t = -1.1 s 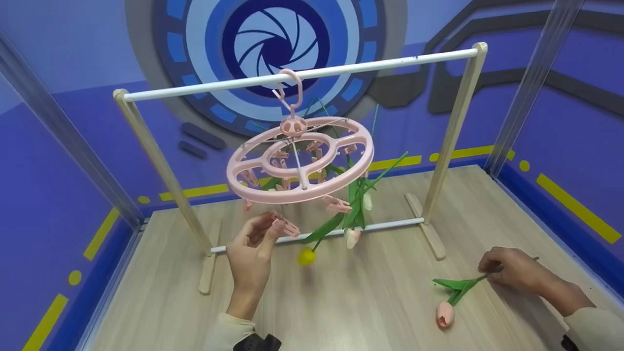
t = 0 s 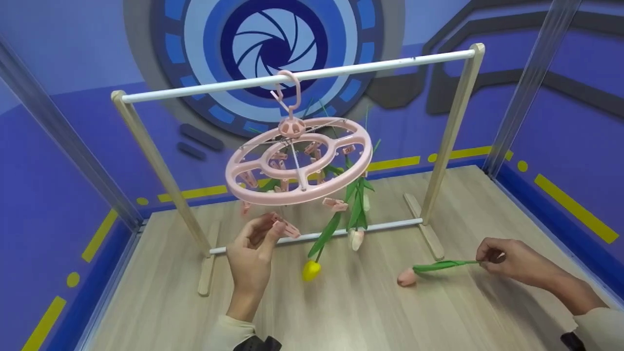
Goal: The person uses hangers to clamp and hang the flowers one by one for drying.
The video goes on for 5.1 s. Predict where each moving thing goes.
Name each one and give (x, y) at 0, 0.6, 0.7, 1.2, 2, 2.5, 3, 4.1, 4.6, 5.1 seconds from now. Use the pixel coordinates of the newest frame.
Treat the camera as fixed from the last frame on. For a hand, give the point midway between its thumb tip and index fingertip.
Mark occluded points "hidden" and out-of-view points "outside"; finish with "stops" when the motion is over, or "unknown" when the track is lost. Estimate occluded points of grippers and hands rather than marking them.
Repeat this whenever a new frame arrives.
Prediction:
pink tulip with green stem: (456, 263) (440, 256) (435, 256) (415, 257) (379, 254) (359, 254) (342, 251) (322, 249) stops
left hand: (283, 225) (285, 225) (286, 226) (287, 226) (296, 226) (303, 226) (309, 228) (314, 228) stops
right hand: (480, 266) (459, 257) (456, 257) (438, 257) (403, 251) (384, 247) (369, 244) (350, 242) stops

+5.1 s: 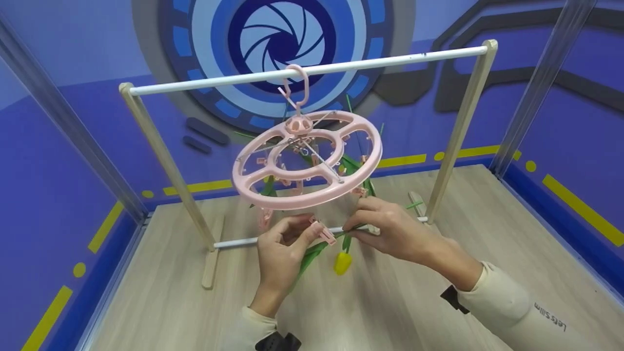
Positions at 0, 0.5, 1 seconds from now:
pink tulip with green stem: (324, 244) (321, 237) (314, 232)
left hand: (321, 225) (314, 225) (300, 223)
right hand: (351, 239) (363, 230) (394, 208)

